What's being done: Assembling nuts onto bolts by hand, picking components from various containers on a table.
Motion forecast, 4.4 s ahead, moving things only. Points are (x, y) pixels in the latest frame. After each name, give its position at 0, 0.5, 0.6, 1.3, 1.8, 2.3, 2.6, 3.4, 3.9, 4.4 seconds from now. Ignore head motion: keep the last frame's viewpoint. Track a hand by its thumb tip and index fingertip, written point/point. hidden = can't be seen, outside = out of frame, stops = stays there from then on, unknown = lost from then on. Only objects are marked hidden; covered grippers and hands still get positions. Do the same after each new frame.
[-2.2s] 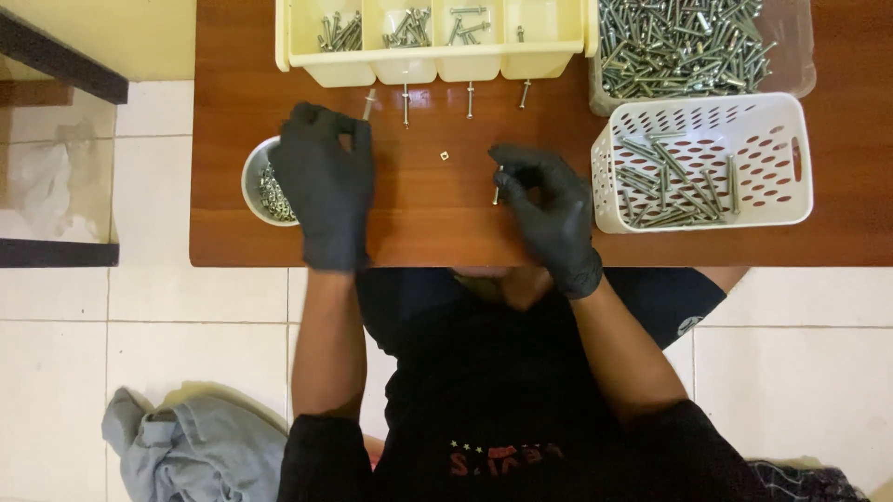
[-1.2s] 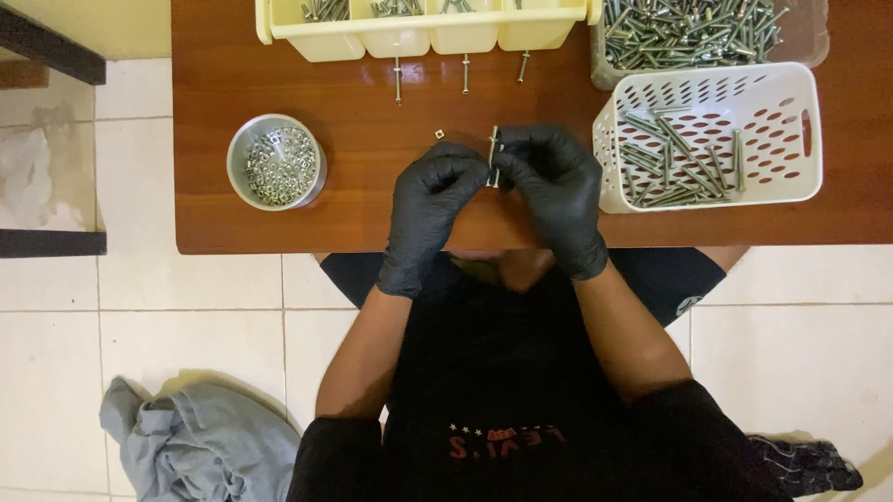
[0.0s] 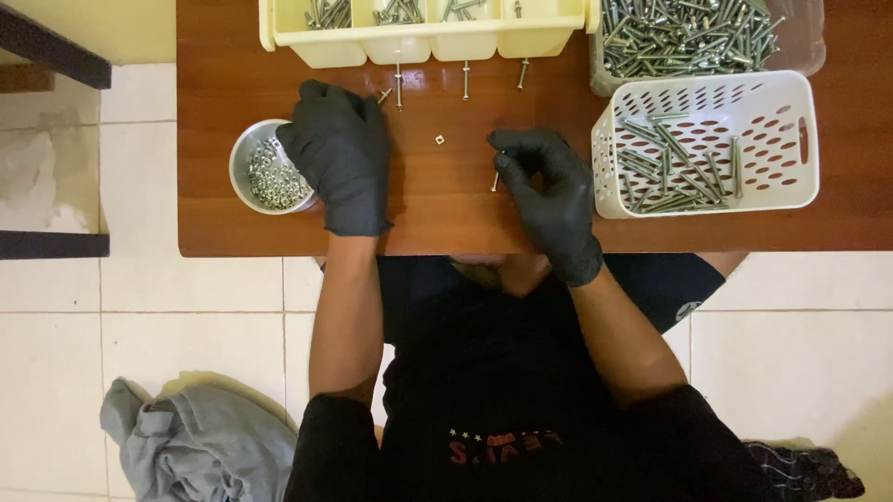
long silver bolt with nut: (381, 99) (364, 88) (359, 85) (346, 75) (349, 95) stops
medium silver bolt with nut: (466, 81) (466, 81) (466, 81) (466, 81) (466, 81) (466, 81) (466, 81) (488, 150) (491, 163) (505, 162)
medium silver bolt: (497, 173) (494, 175) (495, 176) (494, 165) (494, 157) (494, 154) (499, 156) (515, 163) (514, 166) (511, 171)
left hand: (367, 97)/(347, 113) (359, 91)/(331, 97) (355, 92)/(333, 103) (351, 75)/(337, 89) (467, 87)/(450, 94) (463, 98)/(454, 110) (469, 92)/(458, 89) (488, 152)/(493, 155) (495, 170)/(493, 167) (498, 165)/(497, 158)
right hand: (502, 156)/(498, 142) (499, 158)/(495, 145) (499, 157)/(496, 145) (484, 164)/(480, 150) (492, 165)/(489, 142) (495, 159)/(488, 139) (495, 157)/(476, 137) (507, 156)/(505, 125) (510, 151)/(520, 134) (501, 159)/(515, 144)

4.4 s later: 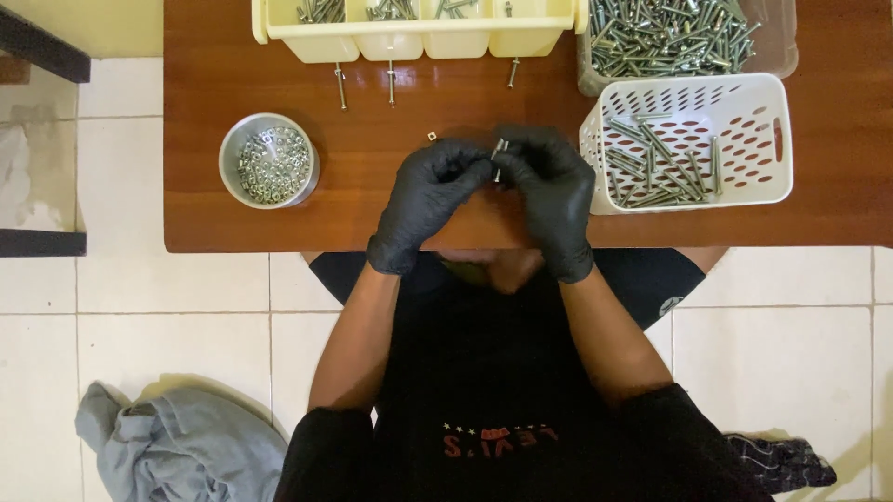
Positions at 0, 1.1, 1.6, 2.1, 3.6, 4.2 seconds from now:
medium silver bolt with nut: (495, 153) (491, 165) (491, 166) (457, 87) (449, 77) (449, 77)
medium silver bolt: (501, 163) (499, 167) (499, 168) (503, 163) (509, 162) (483, 174)
left hand: (488, 158)/(487, 151) (487, 167)/(486, 172) (488, 171)/(484, 171) (453, 98)/(447, 118) (420, 107)/(411, 97) (430, 135)/(420, 124)
right hand: (491, 152)/(505, 136) (493, 152)/(501, 140) (497, 153)/(503, 141) (508, 150)/(503, 135) (514, 150)/(503, 129) (476, 172)/(474, 169)

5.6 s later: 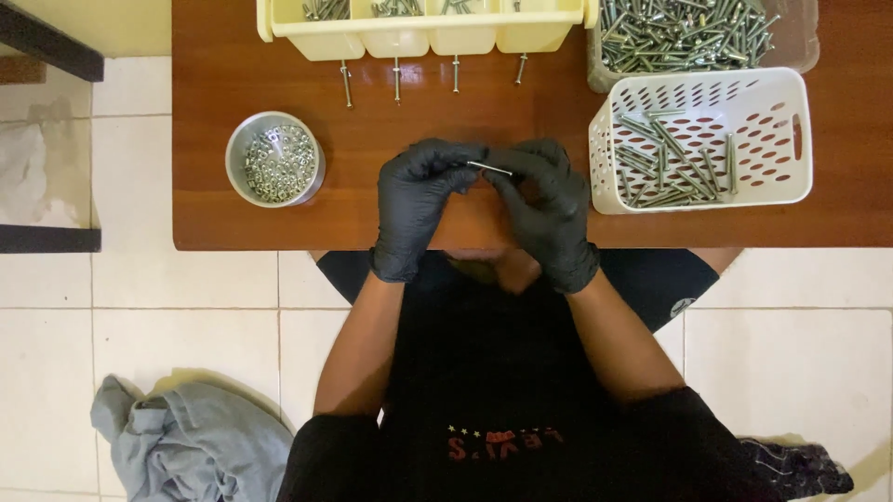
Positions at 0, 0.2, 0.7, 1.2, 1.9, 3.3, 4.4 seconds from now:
medium silver bolt: (490, 167) (489, 169) (476, 169) (482, 170) (488, 168) (463, 175) (471, 182)
left hand: (481, 165)/(474, 149) (482, 164)/(472, 145) (481, 168)/(470, 151) (479, 165)/(467, 149) (465, 151)/(450, 107) (469, 165)/(459, 137) (448, 153)/(439, 97)
right hand: (494, 168)/(495, 154) (492, 168)/(495, 157) (485, 169)/(490, 166) (485, 176)/(488, 160) (496, 170)/(493, 162) (467, 192)/(476, 165) (472, 188)/(476, 170)

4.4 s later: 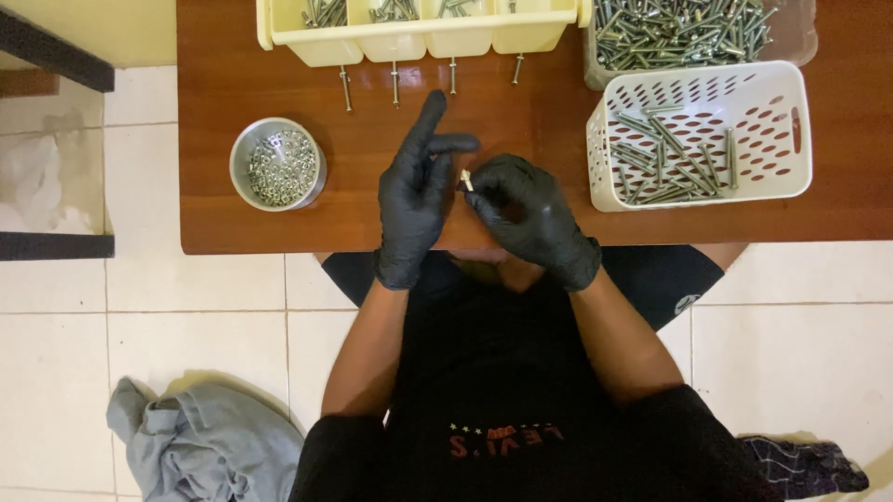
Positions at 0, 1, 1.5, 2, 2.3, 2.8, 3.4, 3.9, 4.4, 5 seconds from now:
medium silver bolt: (467, 181) (448, 84) hidden hidden hidden hidden hidden hidden hidden hidden
small square nut: (465, 176) (446, 63) hidden hidden hidden hidden hidden hidden hidden hidden
left hand: (444, 153)/(433, 98) (451, 64)/(426, 1) outside (437, 42)/(427, 40) (454, 151)/(432, 150) (457, 158)/(455, 154) (461, 162)/(453, 168) (458, 161)/(456, 159) stops
right hand: (469, 186)/(472, 169) (468, 190)/(469, 177) (471, 190)/(468, 181) (471, 193)/(470, 186) (489, 230)/(509, 246) (709, 151)/(723, 133) (687, 159)/(699, 147) (732, 137)/(735, 130) (709, 147)/(714, 129) (699, 166)/(722, 121)

